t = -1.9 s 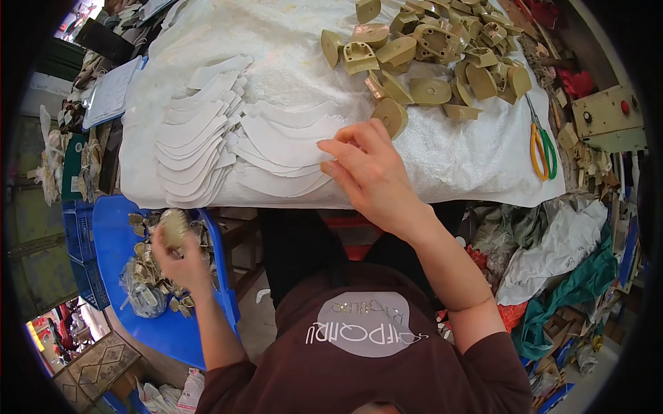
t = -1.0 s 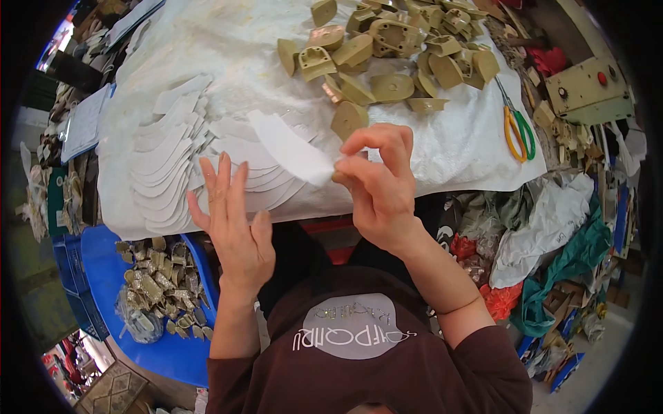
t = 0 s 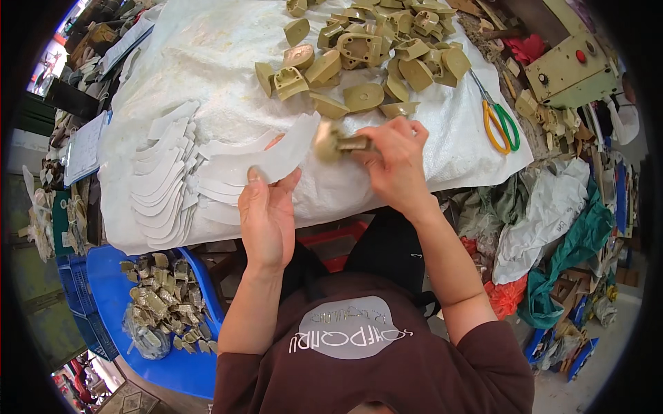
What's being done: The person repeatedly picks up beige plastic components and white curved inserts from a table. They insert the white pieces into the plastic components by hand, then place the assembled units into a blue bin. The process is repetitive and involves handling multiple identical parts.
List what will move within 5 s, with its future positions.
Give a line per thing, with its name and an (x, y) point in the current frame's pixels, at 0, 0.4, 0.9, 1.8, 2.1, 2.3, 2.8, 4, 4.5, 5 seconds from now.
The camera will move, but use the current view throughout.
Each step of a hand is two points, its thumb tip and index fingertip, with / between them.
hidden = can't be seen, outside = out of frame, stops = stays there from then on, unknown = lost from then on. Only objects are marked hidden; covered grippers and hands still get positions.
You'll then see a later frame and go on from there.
white curved strip: (271, 161) (300, 174) (294, 169) (284, 213) (281, 217) (294, 215) (311, 214) (308, 183) (348, 216) (338, 213)
beige plastic heel: (354, 144) (370, 146) (388, 149) (333, 226) (331, 221) (327, 214) (327, 209) (298, 207) (333, 240) (328, 225)
left hand: (250, 169)/(268, 139) (279, 179)/(308, 146) (284, 172)/(305, 149) (294, 217)/(318, 189) (295, 220)/(318, 188) (296, 220)/(315, 190) (304, 220)/(307, 204) (303, 223)/(296, 222) (334, 255)/(327, 255) (328, 237)/(326, 238)
right hand: (367, 153)/(362, 135) (368, 172)/(354, 155) (368, 169)/(388, 116) (343, 218)/(344, 209) (339, 217)/(339, 206) (337, 216)/(337, 203) (351, 229)/(338, 214) (337, 241)/(336, 212) (375, 201)/(350, 205) (355, 220)/(331, 209)

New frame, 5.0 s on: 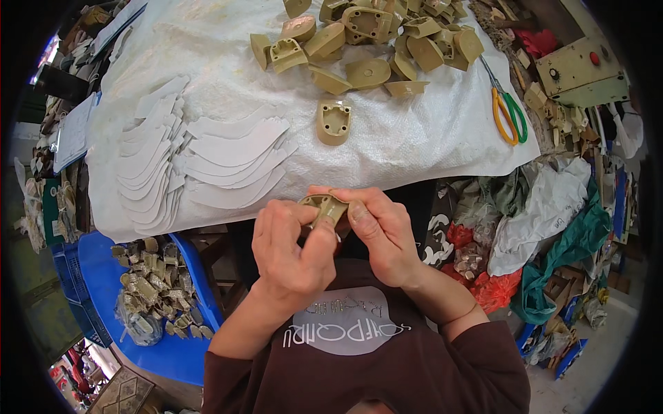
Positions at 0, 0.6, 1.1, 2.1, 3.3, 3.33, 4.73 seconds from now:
white curved strip: (337, 199) (345, 221) (342, 217) (312, 203) (303, 186) (304, 182) (349, 221)
beige plastic heel: (325, 211) (328, 206) (326, 200) (330, 216) (317, 203) (318, 201) (344, 207)
left hand: (324, 224)/(323, 225) (325, 220)/(320, 228) (329, 208)/(317, 204) (316, 222)/(314, 159) (288, 198)/(291, 159) (282, 196)/(293, 158) (343, 220)/(334, 180)
right hand: (355, 207)/(329, 194) (341, 210)/(324, 174) (335, 203)/(334, 191) (341, 241)/(336, 170) (336, 208)/(309, 173) (342, 201)/(311, 166) (355, 174)/(347, 182)

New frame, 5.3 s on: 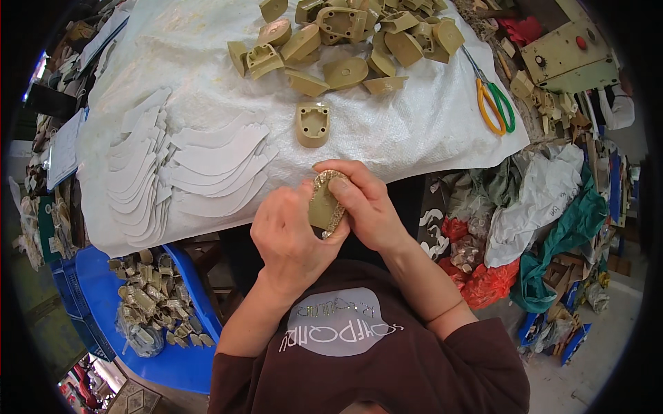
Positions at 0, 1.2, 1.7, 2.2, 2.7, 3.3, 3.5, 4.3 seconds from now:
white curved strip: (333, 181) (273, 177) hidden hidden hidden hidden hidden hidden
beige plastic heel: (326, 204) (281, 194) hidden hidden hidden hidden hidden hidden
beige plastic heel: (313, 124) (313, 124) (313, 124) (313, 124) (313, 124) (349, 139) (355, 154) (308, 208)
white curved strip: hidden (227, 152) (227, 152) (217, 146) (261, 186) (253, 183) (257, 187) (266, 204)
left hand: (335, 206)/(311, 179) (248, 183)/(296, 168) (119, 290)/(98, 289) (208, 208)/(206, 186) (249, 202)/(259, 177) (222, 193)/(249, 161) (229, 195)/(257, 168) (263, 215)/(289, 181)
right hand: (335, 182)/(315, 170) (311, 191)/(302, 174) (245, 176)/(233, 162) (246, 157)/(241, 157) (303, 185)/(291, 174) (346, 146)/(363, 126) (355, 171)/(371, 143) (317, 205)/(319, 191)

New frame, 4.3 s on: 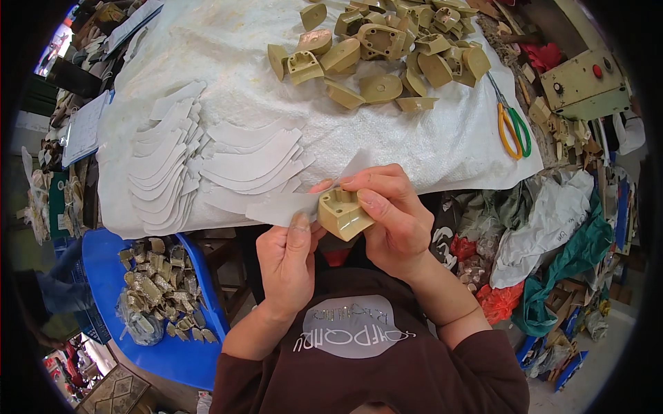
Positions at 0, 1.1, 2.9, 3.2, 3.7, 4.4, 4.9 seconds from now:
beige plastic heel: (344, 213) (338, 193) (343, 219) (339, 220) (336, 210) (331, 214) (344, 213)
white curved strip: (293, 207) (318, 200) (353, 209) (353, 204) (349, 209) (341, 228) (353, 231)
left hand: (297, 216)/(323, 187) (317, 213)/(313, 189) (339, 238)/(341, 236) (333, 236)/(333, 233) (331, 227)/(326, 224) (330, 223)/(321, 214) (347, 223)/(339, 214)
right hand: (348, 212)/(358, 198) (349, 208)/(344, 191) (368, 218)/(349, 206) (377, 201)/(353, 197) (365, 204)/(345, 201) (360, 205)/(349, 179) (353, 209)/(361, 205)

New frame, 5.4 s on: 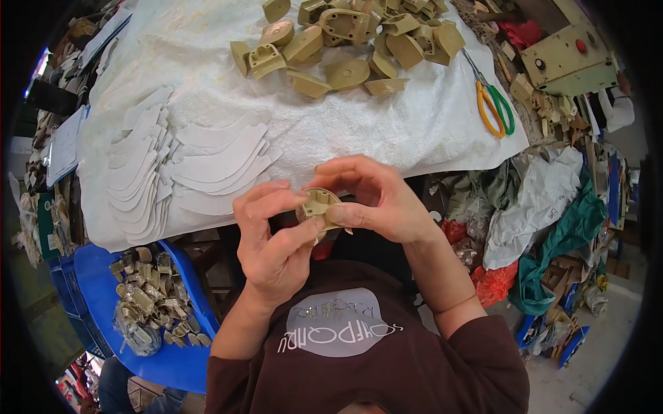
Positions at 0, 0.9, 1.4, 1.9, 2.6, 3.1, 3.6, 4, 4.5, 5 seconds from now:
beige plastic heel: (320, 208) (326, 239) (294, 210) (291, 202) (345, 212) (359, 198) (345, 194) (339, 201) (284, 209) (167, 306)
white curved strip: (301, 213) (311, 230) (284, 194) (283, 191) (347, 224) (368, 212) (355, 206) (331, 213) (299, 221) hidden
left hand: (326, 227)/(320, 220) (298, 236)/(296, 165) (278, 207)/(267, 165) (313, 215)/(279, 159) (332, 236)/(321, 193) (349, 224)/(322, 197) (340, 211)/(309, 206) (338, 222)/(289, 191) (273, 238)/(226, 220) (168, 301)/(151, 305)
right hand: (332, 219)/(322, 176) (309, 216)/(304, 216) (314, 222)/(290, 186) (318, 203)/(317, 157) (362, 177)/(358, 182) (390, 158)/(365, 158) (379, 166)/(343, 150) (362, 169)/(336, 138) (331, 174)/(302, 140) (268, 169)/(260, 154)

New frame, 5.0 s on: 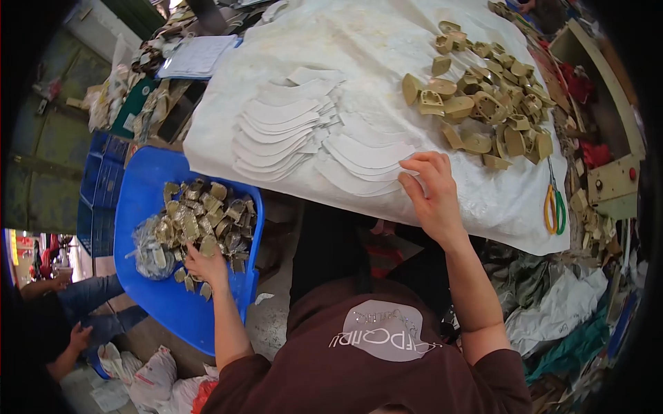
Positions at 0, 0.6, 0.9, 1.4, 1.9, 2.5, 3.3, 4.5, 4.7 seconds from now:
white curved strip: (368, 155) (375, 148) (446, 140) (403, 184) (403, 194) (407, 194) (406, 197) (413, 208) (418, 219)
beige plastic heel: (495, 162) (495, 162) (495, 162) (495, 162) (497, 184) (479, 198) (439, 227) (422, 209) (430, 222)
beige plastic heel: (497, 147) (497, 147) (497, 147) (497, 147) (486, 168) (484, 178) stops
left hand: (212, 243)/(192, 236) (361, 187)/(369, 170) (364, 197)/(373, 171) (394, 177)/(413, 172) (398, 187)/(413, 182) (406, 196)/(420, 185) (411, 207)/(430, 195) (409, 216)/(417, 201) (412, 218)/(423, 207)
right hand: (404, 179)/(404, 165) (408, 156)/(407, 154) (466, 170)/(471, 168) (494, 168)/(506, 160) (487, 190)/(498, 174) (508, 201)/(509, 183) (439, 225)/(458, 214) (430, 231)/(434, 213) (429, 238)/(438, 215)

